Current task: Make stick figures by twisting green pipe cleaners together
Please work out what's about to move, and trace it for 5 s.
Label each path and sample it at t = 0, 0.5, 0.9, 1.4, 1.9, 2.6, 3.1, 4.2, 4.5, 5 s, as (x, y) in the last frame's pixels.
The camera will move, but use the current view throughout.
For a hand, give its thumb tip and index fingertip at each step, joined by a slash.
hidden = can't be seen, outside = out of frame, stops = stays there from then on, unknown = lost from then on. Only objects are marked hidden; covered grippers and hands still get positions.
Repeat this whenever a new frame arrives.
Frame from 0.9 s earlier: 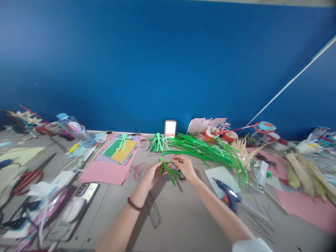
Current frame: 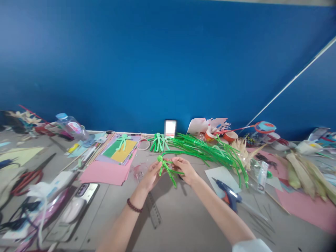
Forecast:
green pipe cleaner stick figure: (166, 167) (167, 166) (167, 168) (169, 174) (168, 166) (171, 168) (172, 166) (169, 169) (167, 171) (164, 170)
left hand: (163, 163)/(166, 161) (165, 164)/(165, 162) (166, 164)/(166, 163) (170, 168)/(168, 170) (166, 164)/(165, 161) (163, 168)/(168, 165) (167, 165)/(165, 159) (168, 165)/(168, 165) (168, 165)/(167, 164) (165, 163)/(164, 165)
right hand: (173, 160)/(173, 161) (173, 159)/(174, 159) (170, 163)/(166, 162) (172, 165)/(167, 168) (172, 160)/(172, 155) (169, 165)/(169, 167) (170, 162)/(170, 163) (171, 163)/(168, 164) (170, 164)/(167, 164) (182, 170)/(184, 172)

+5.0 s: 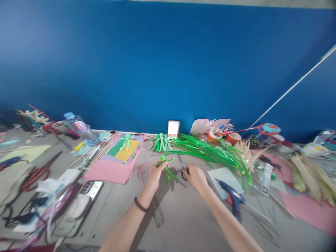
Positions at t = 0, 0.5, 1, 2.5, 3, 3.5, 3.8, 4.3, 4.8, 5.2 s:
black-handled scissors: (183, 169) (186, 170) (188, 174) (183, 177) (183, 177) (183, 177) (182, 177) (183, 178) (182, 178) (179, 180)
left hand: (168, 162)/(167, 164) (168, 162)/(167, 163) (169, 164)/(168, 162) (174, 168)/(172, 167) (173, 168)/(171, 167) (174, 168)/(171, 167) (173, 167)/(171, 167) (173, 167)/(171, 167) (174, 167)/(172, 167) (174, 167)/(172, 172)
right hand: (185, 170)/(186, 172) (188, 173)/(190, 175) (185, 174)/(186, 179) (181, 175)/(180, 182) (179, 176)/(181, 183) (179, 177)/(182, 184) (179, 177)/(182, 184) (179, 177)/(181, 184) (178, 178)/(182, 186) (175, 182)/(182, 189)

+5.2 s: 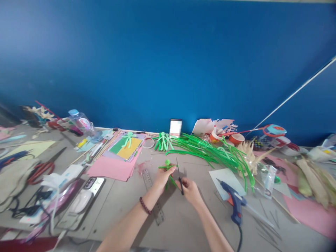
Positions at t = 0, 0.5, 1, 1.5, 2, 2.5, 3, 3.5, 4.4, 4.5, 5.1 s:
green pipe cleaner stick figure: (169, 174) (169, 176) (169, 177) (169, 178) (170, 178) (171, 179) stops
left hand: (176, 167)/(174, 171) (175, 168)/(174, 169) (176, 168)/(174, 170) (176, 168)/(174, 170) (177, 170)/(175, 172) (179, 170)/(176, 171) (179, 170)/(176, 172) (180, 172)/(176, 173) (179, 170)/(176, 172) (179, 171)/(175, 173) (180, 175)/(177, 176)
right hand: (176, 181)/(183, 189) (176, 181)/(183, 189) (176, 184)/(183, 190) (176, 184)/(182, 191) (175, 182)/(179, 190) (176, 180)/(181, 192) (176, 181)/(181, 192) (176, 180)/(180, 188) (177, 180)/(183, 193) (176, 181)/(182, 193) (174, 182)/(174, 183)

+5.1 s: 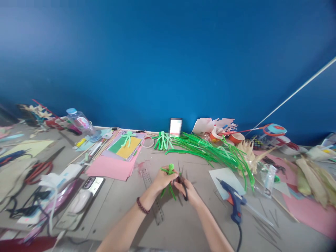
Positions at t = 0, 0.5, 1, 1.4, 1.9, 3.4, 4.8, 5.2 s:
green pipe cleaner stick figure: (170, 181) (169, 178) (169, 178) (170, 179) (170, 180) (169, 178) (169, 176) (165, 171)
black-handled scissors: (182, 182) (180, 182) (181, 182) (180, 181) (180, 183) (181, 182) (187, 178) (188, 176)
left hand: (180, 174)/(177, 175) (178, 170)/(174, 172) (178, 170)/(174, 172) (179, 172)/(175, 172) (177, 177)/(176, 177) (178, 172)/(175, 175) (176, 169)/(174, 171) (170, 164)/(170, 163)
right hand: (174, 181)/(174, 183) (174, 181)/(180, 192) (175, 181)/(182, 193) (174, 182)/(176, 187) (174, 184)/(173, 184) (177, 182)/(178, 193) (182, 175)/(179, 183) (184, 178)/(188, 185)

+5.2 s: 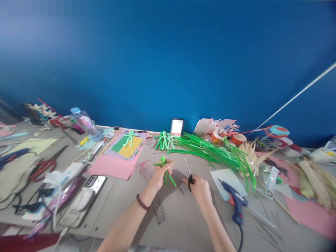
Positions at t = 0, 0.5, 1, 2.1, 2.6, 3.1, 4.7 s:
green pipe cleaner stick figure: (166, 171) (167, 173) (169, 172) (171, 175) (171, 176) (168, 171) hidden
black-handled scissors: (190, 176) (183, 174) (182, 177) stops
left hand: (172, 164)/(172, 163) (173, 164)/(174, 165) (174, 165)/(173, 169) (179, 168)/(175, 175) (179, 170)/(177, 176) (173, 163)/(173, 170) unknown
right hand: (185, 178)/(189, 185) (185, 179)/(187, 179) (180, 169)/(178, 167) (181, 172)/(182, 174) (182, 175)/(183, 177) (181, 164)/(181, 159) (179, 163)/(177, 171)

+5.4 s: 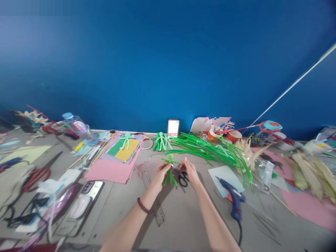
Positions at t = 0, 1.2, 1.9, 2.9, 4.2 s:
right hand: (185, 158)/(180, 168) (180, 164)/(182, 174) (177, 163)/(175, 164) (177, 162)/(177, 165) (175, 167)/(173, 169)

